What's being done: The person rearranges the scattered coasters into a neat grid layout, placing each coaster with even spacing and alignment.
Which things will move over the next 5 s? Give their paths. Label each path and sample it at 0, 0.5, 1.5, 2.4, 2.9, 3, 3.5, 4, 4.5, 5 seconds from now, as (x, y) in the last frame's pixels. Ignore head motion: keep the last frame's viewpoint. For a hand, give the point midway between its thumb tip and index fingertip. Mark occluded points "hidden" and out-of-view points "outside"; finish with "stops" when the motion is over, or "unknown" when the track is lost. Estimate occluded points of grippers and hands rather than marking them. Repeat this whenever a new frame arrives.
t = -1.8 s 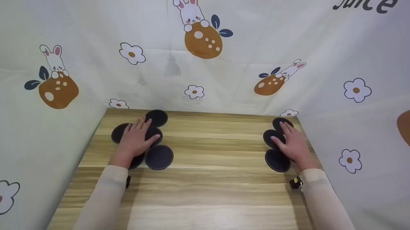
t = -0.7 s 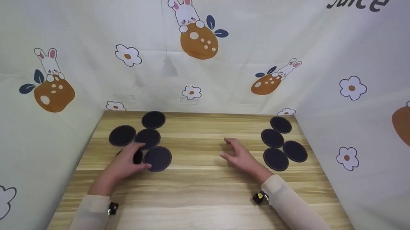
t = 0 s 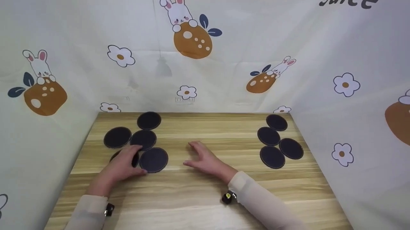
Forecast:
round black coaster: (154, 160) (154, 160) (153, 160) (154, 160) (161, 152) (163, 150) (173, 140) (180, 131) (185, 125) (185, 118)
left hand: (142, 160) (144, 161) (146, 162) (150, 164) (154, 155) (156, 153) (166, 143) (172, 134) (179, 127) (180, 122)
right hand: (184, 154) (165, 159) (154, 162) (155, 162) (162, 153) (164, 152) (174, 142) (180, 134) (184, 127) (186, 121)

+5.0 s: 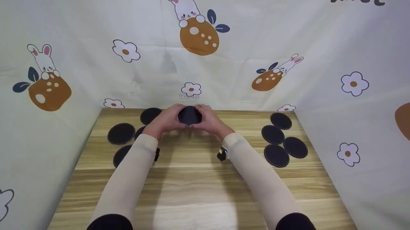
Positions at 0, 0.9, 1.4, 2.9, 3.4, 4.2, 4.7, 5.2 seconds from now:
left hand: (184, 119) (184, 117) (186, 123) (187, 125) (187, 125) (181, 125) (164, 132) (147, 135)
right hand: (190, 118) (189, 116) (189, 121) (187, 123) (187, 123) (187, 127) (178, 138) (170, 140)

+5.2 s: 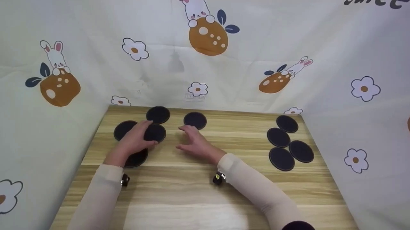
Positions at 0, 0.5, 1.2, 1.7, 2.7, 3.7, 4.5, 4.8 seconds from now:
round black coaster: (153, 134) (153, 134) (153, 134) (153, 134) (153, 134) (168, 129) (190, 122) (197, 120)
left hand: (152, 133) (145, 136) (144, 136) (148, 137) (150, 138) (163, 131) (185, 126) (193, 123)
right hand: (175, 139) (169, 137) (161, 135) (156, 136) (152, 137) (169, 132) (191, 124) (196, 123)

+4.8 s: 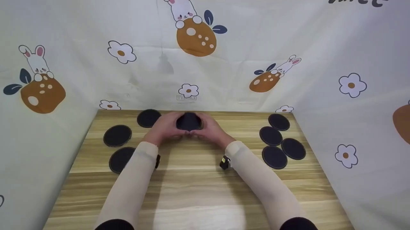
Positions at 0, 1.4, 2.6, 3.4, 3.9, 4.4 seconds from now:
round black coaster: (189, 122) (206, 118) (210, 120) stops
left hand: (185, 125) (202, 121) (205, 123) stops
right hand: (188, 125) (209, 121) (210, 123) stops

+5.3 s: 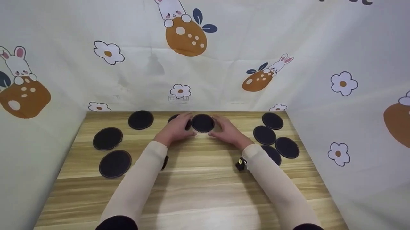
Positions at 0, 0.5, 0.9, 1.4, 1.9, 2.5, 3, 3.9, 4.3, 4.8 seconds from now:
round black coaster: (268, 157) (268, 157) (268, 157) (268, 157) (268, 157) (268, 157) (268, 156) (266, 156) (265, 156) (258, 145)
left hand: (192, 127) (180, 134) (177, 139) (175, 142) stops
right hand: (208, 127) (216, 136) (219, 142) (224, 146) (244, 146) (262, 156) (266, 158) (264, 159) (263, 159) (255, 148)

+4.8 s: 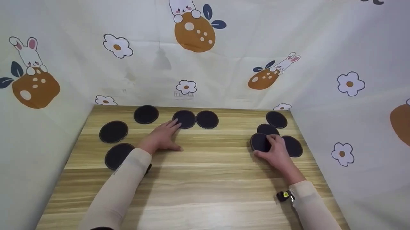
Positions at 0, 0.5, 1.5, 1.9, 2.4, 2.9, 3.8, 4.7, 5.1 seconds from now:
round black coaster: (261, 143) (253, 132) (238, 122) (234, 120) (231, 117) (229, 118) stops
right hand: (258, 146) (250, 134) (235, 124) (232, 122) (228, 120) stops

